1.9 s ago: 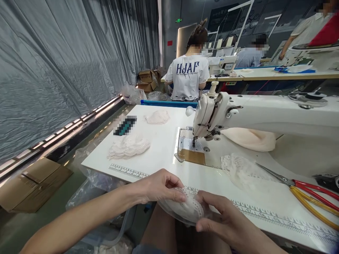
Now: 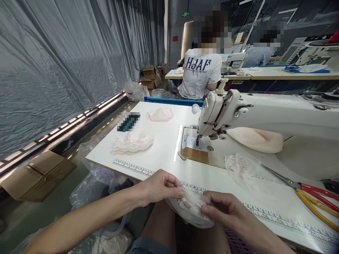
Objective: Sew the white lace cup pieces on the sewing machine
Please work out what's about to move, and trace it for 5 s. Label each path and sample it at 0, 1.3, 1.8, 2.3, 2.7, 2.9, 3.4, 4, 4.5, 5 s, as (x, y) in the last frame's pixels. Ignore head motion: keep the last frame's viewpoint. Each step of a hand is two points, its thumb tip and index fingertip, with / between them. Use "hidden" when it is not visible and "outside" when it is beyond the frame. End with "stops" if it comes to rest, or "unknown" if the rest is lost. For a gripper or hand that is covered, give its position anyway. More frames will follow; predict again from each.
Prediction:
white lace cup piece: (191, 208) (183, 196) (184, 160) (186, 157) (190, 155) (191, 151) (193, 152) (192, 158) stops
left hand: (191, 198)/(186, 195) (189, 178)/(187, 180) (195, 150)/(193, 152) (191, 143)/(192, 144) (190, 148)/(191, 151) (190, 146)/(192, 148) (192, 149)/(189, 153) (194, 150)/(192, 151) stops
right hand: (201, 207)/(208, 217) (190, 185)/(205, 197) (209, 156)/(196, 154) (208, 156)/(195, 154) (209, 157)/(196, 154) (206, 158)/(198, 153) (206, 158)/(200, 152) (202, 161)/(198, 156) (201, 162)/(194, 159) (205, 159)/(195, 153)

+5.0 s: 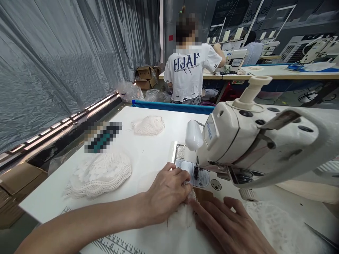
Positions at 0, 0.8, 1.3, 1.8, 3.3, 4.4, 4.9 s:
white lace cup piece: (183, 213) (184, 213) (184, 212) (184, 191) (185, 175) (186, 208) (190, 187)
left hand: (187, 191)/(187, 192) (187, 189)/(185, 194) (187, 186)/(182, 197) (192, 171)/(194, 173) (193, 188)/(188, 193) (198, 210)/(187, 197) (208, 217)/(195, 197)
right hand: (208, 219)/(190, 202) (214, 218)/(197, 211) (214, 218)/(195, 208) (204, 209)/(196, 193) (206, 213)/(197, 195) (207, 208)/(200, 192) (213, 204)/(205, 203)

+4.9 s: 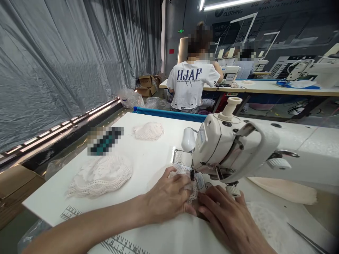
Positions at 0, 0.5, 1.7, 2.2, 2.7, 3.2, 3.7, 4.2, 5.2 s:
white lace cup piece: (186, 188) (180, 179) (179, 167) (178, 170) (176, 164) (157, 205) hidden hidden outside
left hand: (201, 214)/(191, 198) (209, 229)/(196, 200) (200, 202)/(194, 186) (207, 223)/(193, 197) (194, 195)/(191, 179) outside/(158, 227) unknown
right hand: (205, 203)/(199, 203) (205, 213)/(198, 206) (200, 203)/(194, 189) (202, 209)/(197, 194) (204, 203)/(198, 189) outside/(167, 231) outside unknown

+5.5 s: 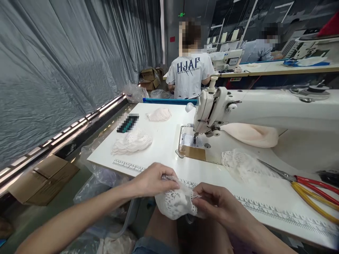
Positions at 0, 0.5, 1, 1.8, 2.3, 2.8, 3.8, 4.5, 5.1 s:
white lace cup piece: (176, 202) (178, 154) (180, 149) (175, 146) (173, 148) (174, 148) (177, 143) (180, 136) (181, 135)
left hand: (181, 183)/(178, 185) (191, 146)/(188, 145) (186, 131)/(188, 136) (196, 148)/(193, 148) (197, 158)/(194, 152) (198, 157)/(194, 152) (195, 149)/(197, 146) (192, 141)/(192, 143) (194, 143)/(197, 147)
right hand: (190, 195)/(194, 203) (210, 153)/(198, 149) (199, 156)/(192, 150) (209, 152)/(200, 153) (210, 150)/(200, 144) (204, 148)/(194, 139) (211, 155)/(200, 156) (211, 156)/(197, 150) (210, 155)/(198, 150)

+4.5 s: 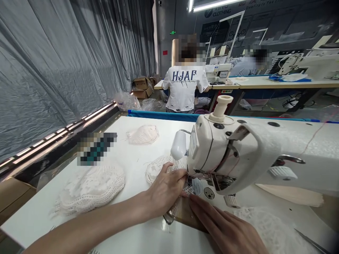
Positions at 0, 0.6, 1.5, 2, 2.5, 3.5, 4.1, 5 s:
white lace cup piece: (165, 174) (166, 174) (165, 170) (161, 176) (180, 199) hidden outside hidden
red and yellow handled scissors: (315, 244) (315, 244) (315, 244) (315, 244) outside outside stops
left hand: (183, 186)/(183, 188) (186, 196)/(190, 201) (183, 191)/(189, 194) (177, 193)/(183, 181) unknown
right hand: (215, 223)/(191, 204) (213, 224)/(192, 207) (215, 225)/(192, 205) outside outside unknown

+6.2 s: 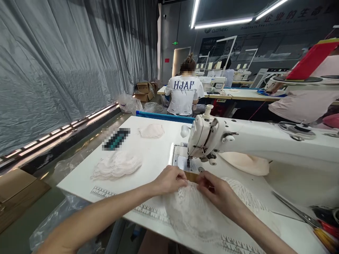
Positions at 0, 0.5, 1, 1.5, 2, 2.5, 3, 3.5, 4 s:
white lace cup piece: (192, 212) (186, 192) (187, 189) (191, 175) (193, 172) (196, 171) (194, 170) stops
left hand: (188, 184)/(186, 189) (181, 168)/(184, 168) (184, 174)/(182, 180) (184, 160)/(181, 166) (192, 187)/(185, 180) (187, 172)/(187, 174) (184, 174)/(185, 180) stops
right hand: (200, 184)/(199, 186) (193, 184)/(190, 179) (196, 184)/(192, 177) (200, 168)/(193, 163) (198, 182)/(194, 185) (197, 178)/(193, 176) (198, 180)/(192, 182) stops

